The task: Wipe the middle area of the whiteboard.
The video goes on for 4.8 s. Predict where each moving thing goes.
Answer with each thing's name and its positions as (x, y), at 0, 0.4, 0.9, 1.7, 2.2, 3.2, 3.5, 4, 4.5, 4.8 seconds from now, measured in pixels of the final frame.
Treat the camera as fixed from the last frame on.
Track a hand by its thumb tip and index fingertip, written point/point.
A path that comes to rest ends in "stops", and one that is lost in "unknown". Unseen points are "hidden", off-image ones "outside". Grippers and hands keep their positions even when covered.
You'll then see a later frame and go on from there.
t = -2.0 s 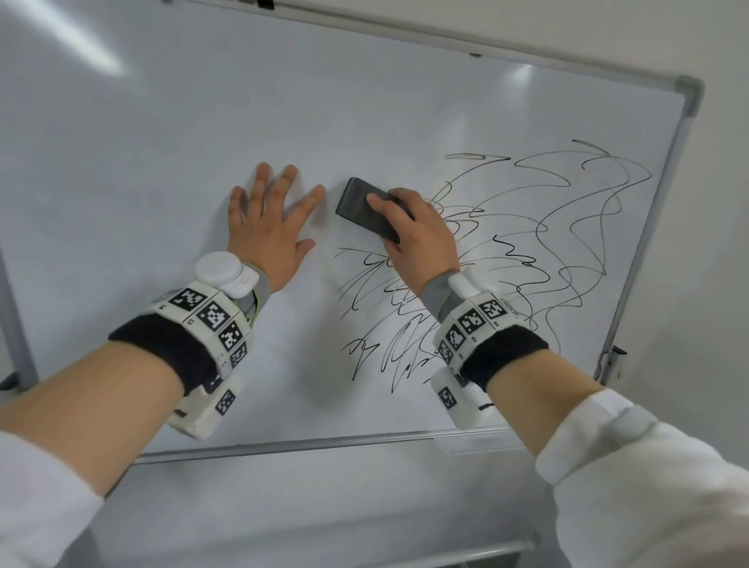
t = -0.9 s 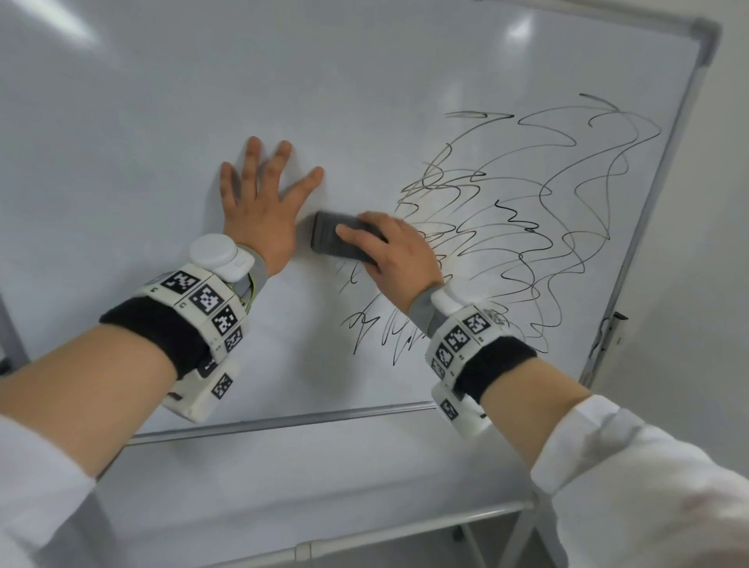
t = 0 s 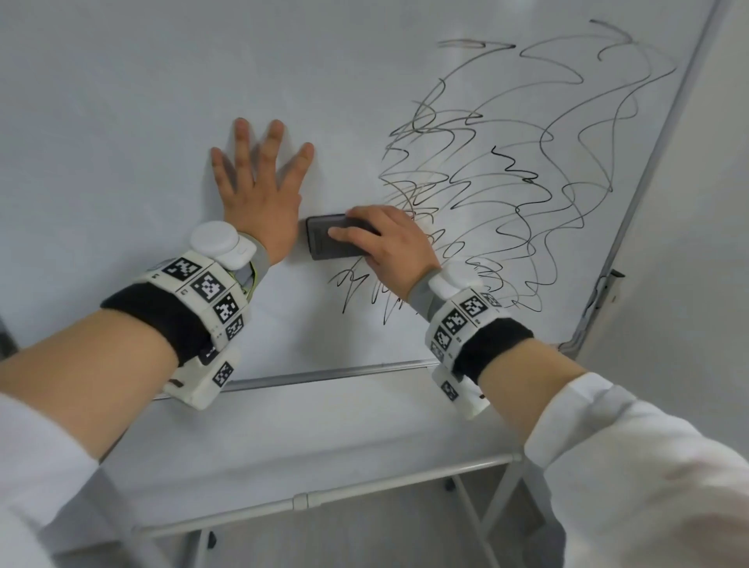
dark gray whiteboard eraser: (342, 235) (351, 255) (355, 271) (387, 307) (390, 317) (393, 230) (403, 214) (393, 180) (436, 107) (409, 114)
left hand: (297, 192)/(307, 139) (301, 207)/(310, 155) (299, 220)/(317, 171) (306, 227)/(324, 181) (311, 235)/(329, 189) (327, 210)/(322, 196) (329, 200)/(333, 144) (333, 196)/(332, 132) (335, 200)/(335, 116) (345, 184)/(335, 119)
right hand: (369, 241)/(337, 227) (374, 262)/(346, 248) (378, 277)/(349, 266) (405, 315)/(385, 302) (407, 327)/(388, 316) (417, 250)/(394, 221) (426, 236)/(404, 206) (415, 206)/(397, 167) (437, 149)/(443, 92) (419, 155)/(418, 98)

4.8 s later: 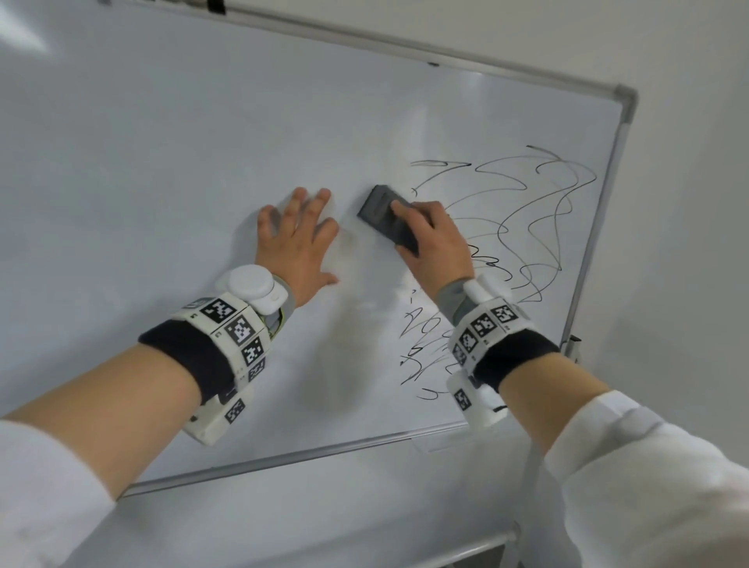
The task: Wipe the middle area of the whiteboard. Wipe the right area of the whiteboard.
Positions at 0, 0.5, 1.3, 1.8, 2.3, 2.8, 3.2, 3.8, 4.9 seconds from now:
dark gray whiteboard eraser: (391, 218) (436, 173) (427, 226) (427, 260) (424, 292) (415, 298) (410, 312) (414, 366) (422, 385)
left hand: (336, 275)/(327, 222) (363, 248)/(363, 187) (361, 249)/(366, 194) (371, 252)/(369, 195) (375, 253)/(398, 198) (374, 254)/(398, 214) (369, 258)/(400, 223) (367, 285)/(400, 246) (368, 310)/(404, 271)
right hand: (401, 250)/(398, 206) (436, 207)/(444, 159) (440, 258)/(433, 222) (441, 289)/(431, 254) (446, 307)/(426, 285) (438, 310)/(414, 293) (433, 319)/(410, 304) (435, 359)/(408, 361) (446, 378)/(415, 382)

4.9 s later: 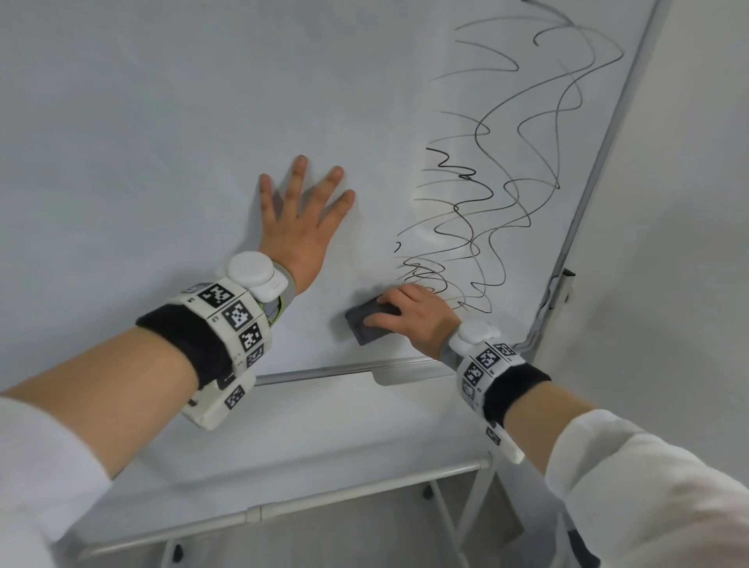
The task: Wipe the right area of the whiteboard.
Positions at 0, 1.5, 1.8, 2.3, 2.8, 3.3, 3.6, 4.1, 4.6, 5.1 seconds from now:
dark gray whiteboard eraser: (374, 319) (408, 274) (412, 231) (430, 213) (447, 161) (434, 161) (487, 40) (494, 24) (545, 21) (573, 23)
left hand: (306, 230)/(350, 183) (339, 241)/(353, 216) (344, 236)/(351, 214) (356, 234)/(380, 142) (391, 181)/(388, 139) (393, 183)/(392, 82) (396, 181)/(393, 84) (383, 176)/(385, 108) (393, 153)/(413, 71) (424, 146)/(425, 59)
right hand: (401, 312)/(369, 315) (429, 286)/(406, 267) (436, 254)/(417, 217) (447, 241)/(437, 198) (461, 196)/(454, 148) (452, 188)/(437, 143) (490, 90)/(503, 16) (487, 74)/outside (532, 69)/outside (561, 73)/(590, 3)

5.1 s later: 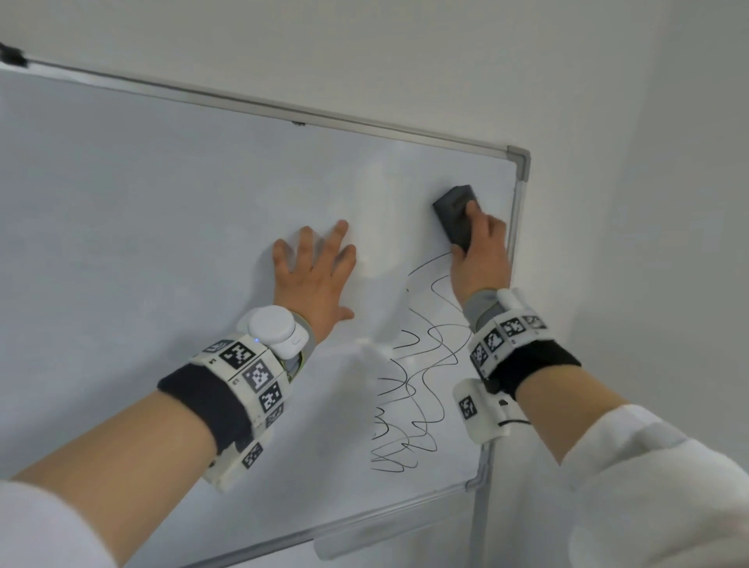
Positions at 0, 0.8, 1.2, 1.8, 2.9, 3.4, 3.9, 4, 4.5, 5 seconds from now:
dark gray whiteboard eraser: (459, 218) (504, 227) (438, 262) (448, 265) (475, 316) (461, 339) (442, 346) (411, 383) (399, 362) (394, 388)
left hand: (354, 307)/(349, 243) (359, 307)/(351, 245) (359, 308)/(352, 247) (361, 328)/(361, 274) (363, 345)/(368, 297) (364, 351)/(373, 309) (358, 364)/(370, 324) (356, 369)/(368, 329) (343, 375)/(352, 353) (339, 386)/(345, 361)
right hand: (457, 249)/(468, 207) (499, 256)/(515, 218) (444, 292)/(442, 253) (456, 297)/(454, 257) (482, 348)/(482, 310) (465, 374)/(465, 333) (447, 381)/(447, 340) (425, 415)/(417, 374) (414, 393)/(404, 354) (418, 416)/(398, 379)

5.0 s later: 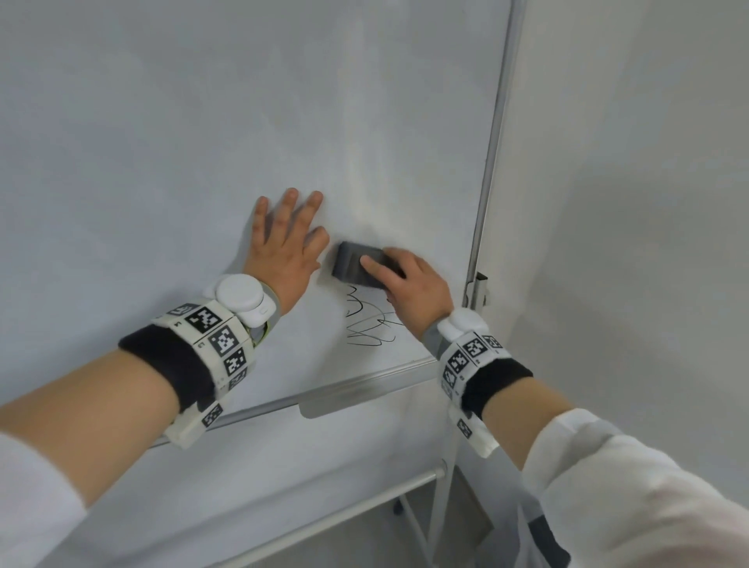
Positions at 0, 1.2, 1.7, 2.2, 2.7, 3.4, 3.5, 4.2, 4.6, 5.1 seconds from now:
dark gray whiteboard eraser: (365, 267) (348, 313) (343, 340) (374, 316) (405, 292) (410, 299) (395, 323) (381, 354) (386, 350) (357, 356)
left hand: (305, 268)/(308, 240) (292, 312)/(310, 272) (294, 326)/(310, 278) (303, 347)/(307, 287) (317, 336)/(314, 287) (318, 333)/(313, 291) (316, 337)/(312, 292) (311, 342)/(313, 296) (307, 347)/(313, 296) (292, 351)/(313, 291)
right hand: (392, 295)/(367, 256) (378, 312)/(344, 303) (368, 334)/(338, 333) (385, 322)/(368, 306) (428, 305)/(411, 275) (418, 325)/(426, 292) (404, 348)/(409, 315) (400, 386)/(392, 347) (413, 373)/(398, 342) (387, 375)/(370, 349)

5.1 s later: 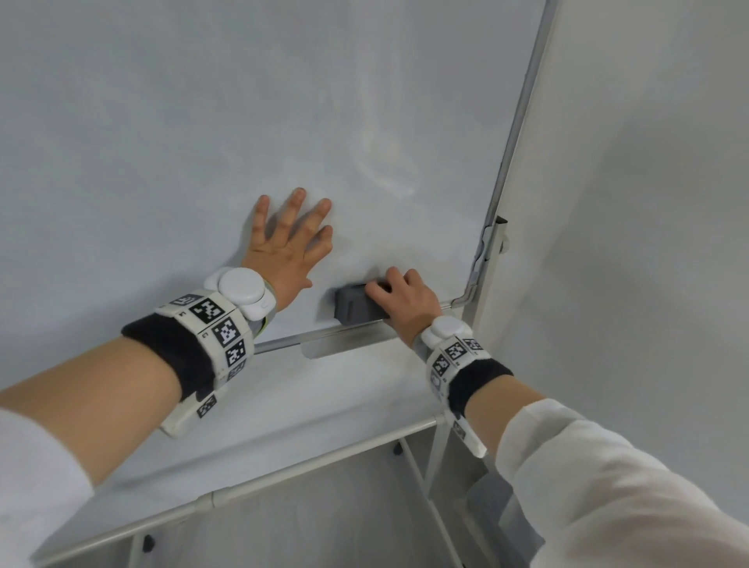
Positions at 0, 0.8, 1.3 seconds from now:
dark gray whiteboard eraser: (364, 302) (398, 271) (374, 306)
left hand: (294, 293)/(317, 228) (276, 288)/(316, 223) (262, 276)/(313, 224)
right hand: (395, 323)/(378, 295) (377, 298)/(406, 266) (369, 309)/(391, 293)

